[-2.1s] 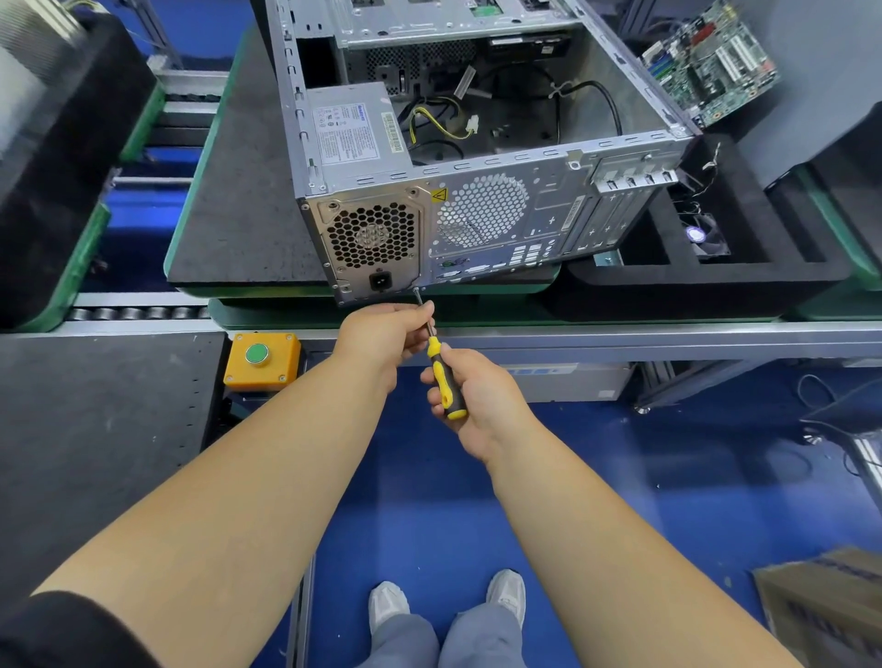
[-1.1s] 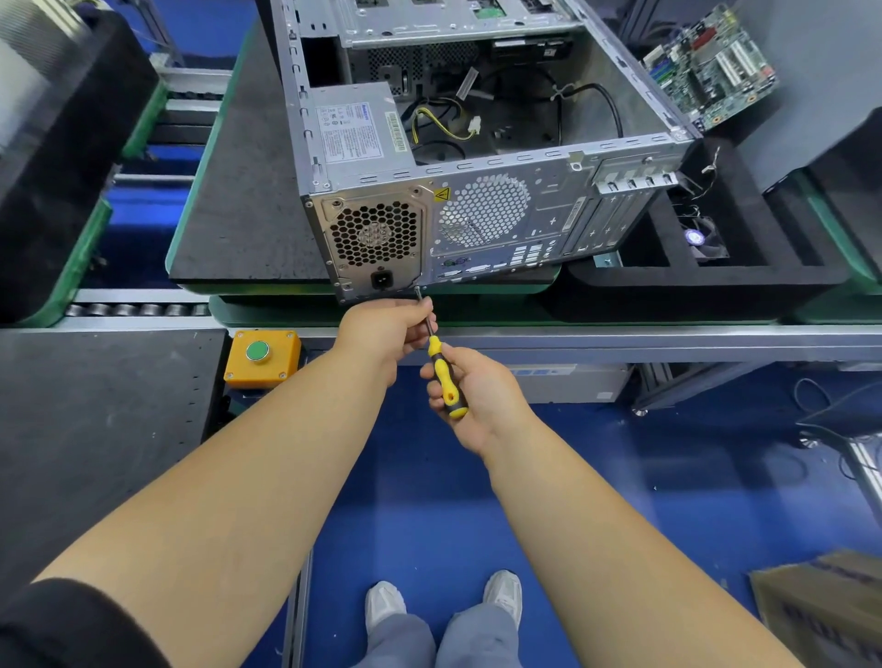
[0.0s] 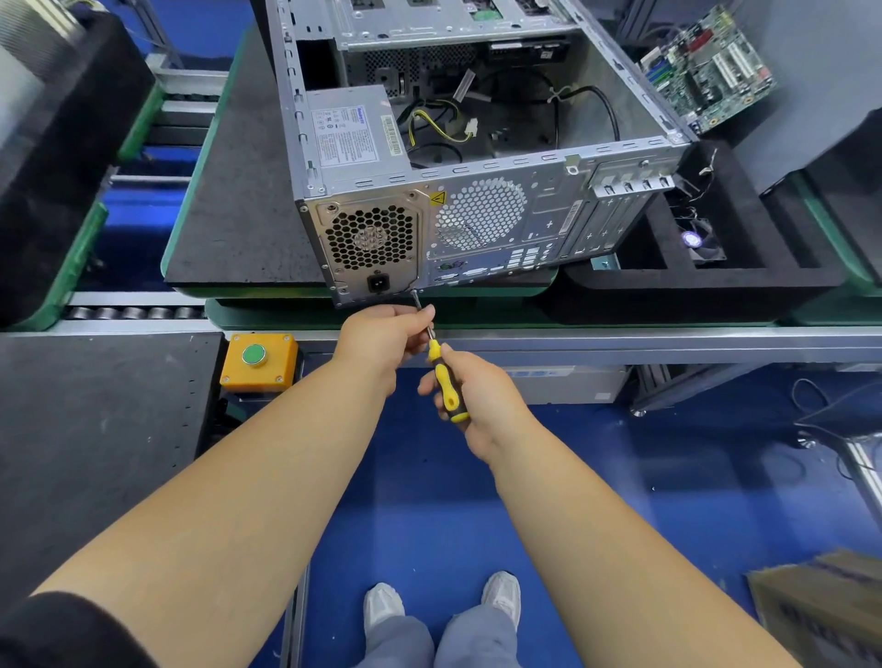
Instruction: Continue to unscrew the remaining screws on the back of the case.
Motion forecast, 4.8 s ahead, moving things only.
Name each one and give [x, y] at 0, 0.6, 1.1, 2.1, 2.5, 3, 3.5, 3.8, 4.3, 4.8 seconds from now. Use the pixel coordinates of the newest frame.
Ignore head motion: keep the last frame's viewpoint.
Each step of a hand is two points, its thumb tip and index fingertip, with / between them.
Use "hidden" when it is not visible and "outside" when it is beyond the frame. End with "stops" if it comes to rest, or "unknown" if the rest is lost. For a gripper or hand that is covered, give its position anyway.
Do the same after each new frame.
left hand: [432, 312]/[429, 321] [437, 306]/[430, 322] [426, 312]/[433, 313] [420, 315]/[433, 315] [427, 303]/[422, 314] [416, 306]/[437, 304] [397, 314]/[429, 297] [394, 311]/[429, 296] [396, 305]/[428, 296] [405, 302]/[431, 296]
right hand: [441, 348]/[423, 362] [427, 350]/[434, 360] [435, 354]/[427, 369] [431, 358]/[423, 367] [422, 363]/[424, 366] [442, 351]/[426, 358] [435, 344]/[426, 362] [432, 346]/[419, 368] [432, 341]/[417, 362] [417, 353]/[434, 354]

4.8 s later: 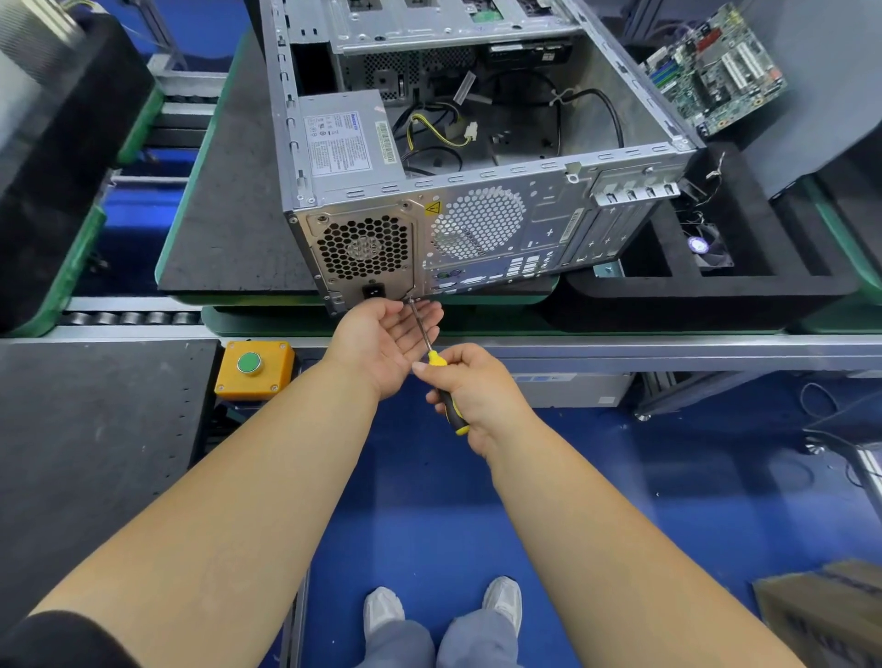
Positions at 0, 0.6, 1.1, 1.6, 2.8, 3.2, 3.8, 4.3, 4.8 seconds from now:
yellow and black screwdriver: [438, 365] [435, 368] [440, 365] [438, 368] hidden outside outside outside outside
grey power supply with cables: [353, 194] [353, 194] [353, 194] [353, 194] [353, 194] [353, 194] [353, 194] [353, 194] [354, 137]
left hand: [402, 311]/[428, 305] [404, 304]/[418, 308] [407, 304]/[418, 307] [410, 308]/[416, 308] [658, 161]/[664, 170] [865, 182]/[880, 182] [843, 66]/[860, 53] [684, 52]/[697, 41] [457, 120]/[397, 111]
right hand: [413, 364]/[431, 365] [425, 361]/[425, 364] [409, 364]/[424, 366] [407, 367]/[426, 369] [716, 290]/[709, 306] outside/[871, 173] [766, 133]/[766, 133] [690, 125]/[686, 119] [646, 126]/[640, 78]

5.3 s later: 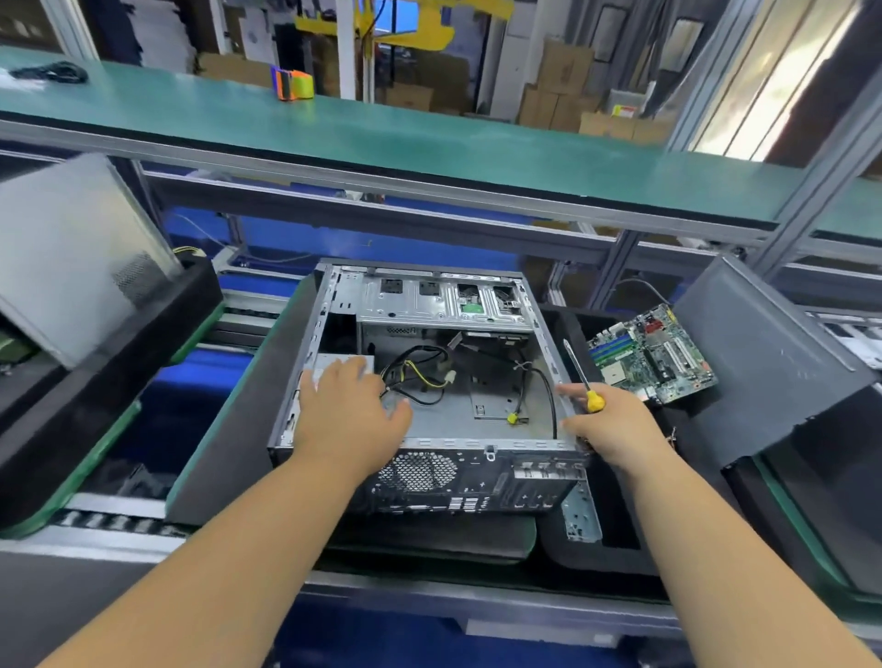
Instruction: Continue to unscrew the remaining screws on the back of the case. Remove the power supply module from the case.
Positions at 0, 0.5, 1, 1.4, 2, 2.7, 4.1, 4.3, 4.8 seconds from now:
yellow and black screwdriver: [593, 399] [550, 333] [559, 312] [545, 397] [541, 410] [523, 407] hidden hidden hidden
open metal computer case: [425, 390] [413, 355] [404, 336] stops
grey power supply with cables: [339, 386] [333, 339] [333, 321] [328, 332] [328, 332] [328, 332] [323, 334] [326, 337] [315, 346]
left hand: [402, 396]/[379, 385] [378, 353]/[365, 347] [365, 332]/[363, 327] [380, 337]/[381, 325] [396, 339]/[403, 327] [321, 327]/[322, 300] [322, 323]/[314, 287] [322, 322]/[317, 287] [271, 311]/[279, 289]
right hand: [570, 428]/[555, 391] [530, 385]/[520, 353] [532, 344]/[527, 343] [526, 418]/[532, 416] [522, 426]/[528, 422] [468, 275]/[462, 271] [321, 324]/[338, 319] [326, 329]/[338, 319] [338, 313]/[360, 293]

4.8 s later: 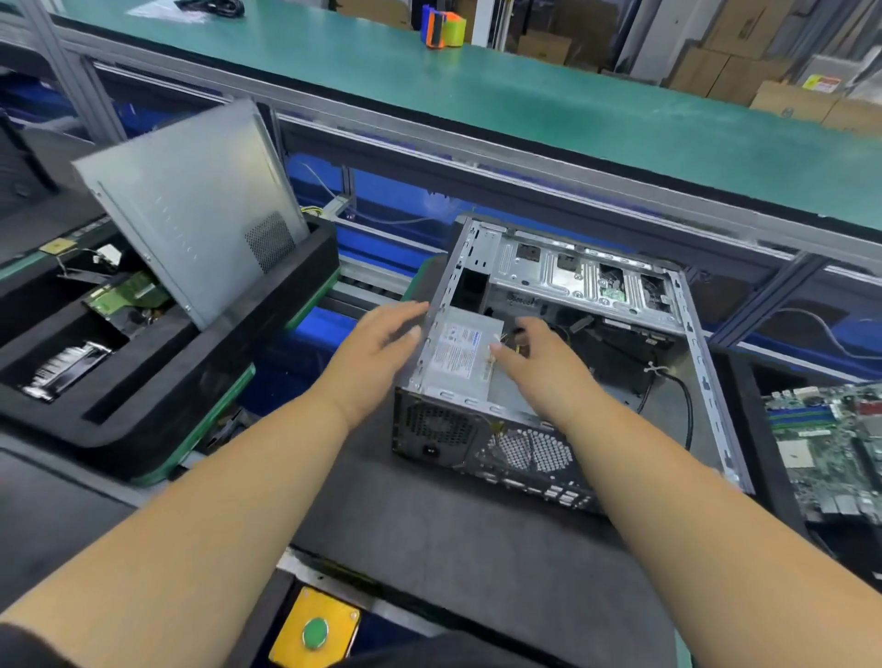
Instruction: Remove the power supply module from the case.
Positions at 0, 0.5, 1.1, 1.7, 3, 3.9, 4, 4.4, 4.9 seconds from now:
grey power supply with cables: [455, 375] [444, 396] [448, 385] [450, 375] [466, 350] [466, 345] [468, 346] [477, 346] [476, 345]
left hand: [417, 331]/[430, 303] [405, 432]/[421, 353] [409, 430]/[430, 365] [436, 426]/[431, 368] [450, 336]/[448, 287] [467, 346]/[456, 293] [470, 348]/[456, 292] [481, 348]/[460, 293] [463, 326]/[461, 300]
right hand: [489, 341]/[513, 314] [459, 416]/[475, 352] [464, 429]/[476, 350] [448, 418]/[475, 349] [484, 318]/[495, 286] [475, 341]/[487, 297] [478, 342]/[490, 299] [485, 345]/[499, 298] [457, 396]/[463, 287]

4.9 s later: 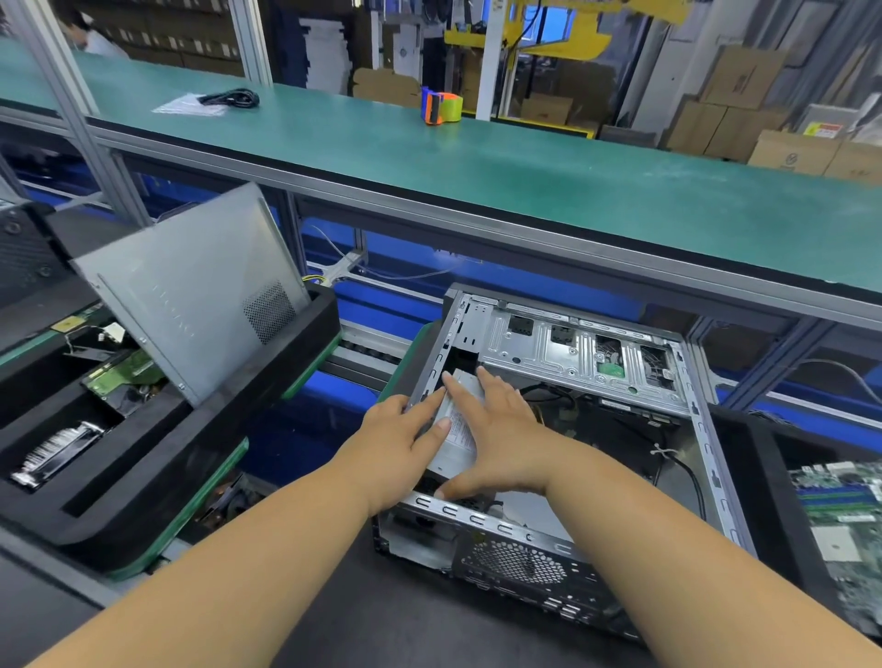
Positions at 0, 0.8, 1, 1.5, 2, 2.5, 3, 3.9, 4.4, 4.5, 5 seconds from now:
grey power supply with cables: [458, 438] [480, 445] [494, 444] [547, 429] [555, 363] [491, 349] [443, 374] [629, 415] [764, 437] [826, 436] [844, 480]
left hand: [444, 417]/[444, 384] [438, 412]/[447, 389] [449, 424]/[446, 387] [544, 483]/[526, 362] [545, 370]/[504, 271] [452, 339]/[445, 320] [397, 362]/[403, 347] [581, 390]/[605, 398] [721, 403]/[715, 415] [765, 410]/[745, 416] [727, 484]/[708, 422]
right hand: [439, 495]/[447, 371] [469, 474]/[481, 378] [486, 438]/[506, 376] [542, 404]/[554, 378] [638, 396]/[612, 366] [585, 442]/[610, 380] [637, 430]/[697, 324] [706, 402]/[743, 351] [841, 431]/[852, 398] outside [858, 446]/outside

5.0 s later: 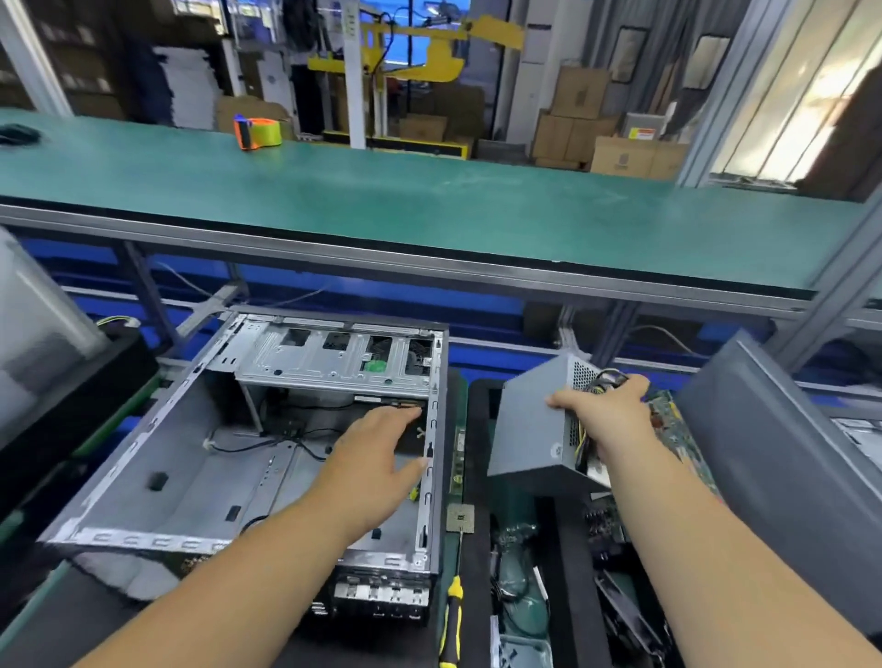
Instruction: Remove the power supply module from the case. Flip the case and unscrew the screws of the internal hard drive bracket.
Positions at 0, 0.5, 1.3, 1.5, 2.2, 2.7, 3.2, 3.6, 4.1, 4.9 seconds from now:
yellow and black screwdriver: [455, 595] [455, 595] [455, 595] [455, 595] [455, 595] [455, 595] [455, 626] [475, 526] [424, 508] [353, 531]
open metal computer case: [276, 461] [276, 461] [276, 461] [276, 461] [276, 461] [276, 461] [276, 461] [276, 461] [269, 475] [206, 512]
grey power supply with cables: [544, 427] [532, 444] [512, 437] [514, 438] stops
left hand: [424, 452]/[417, 400] [421, 440]/[415, 398] [399, 440]/[402, 413] [400, 443]/[402, 417] [397, 447]/[402, 425] [416, 441]/[426, 419] [228, 449]/[243, 437] [149, 476]/[171, 458] [117, 514]/[141, 479] [212, 590]/[230, 560]
right hand: [544, 396]/[616, 381] [518, 410]/[579, 383] [485, 415]/[541, 386] [485, 414]/[544, 382] [488, 397]/[529, 351] [480, 522]/[504, 496] [476, 592]/[486, 560] [472, 508]/[480, 522] [426, 530]/[437, 508] [380, 541]/[366, 537]

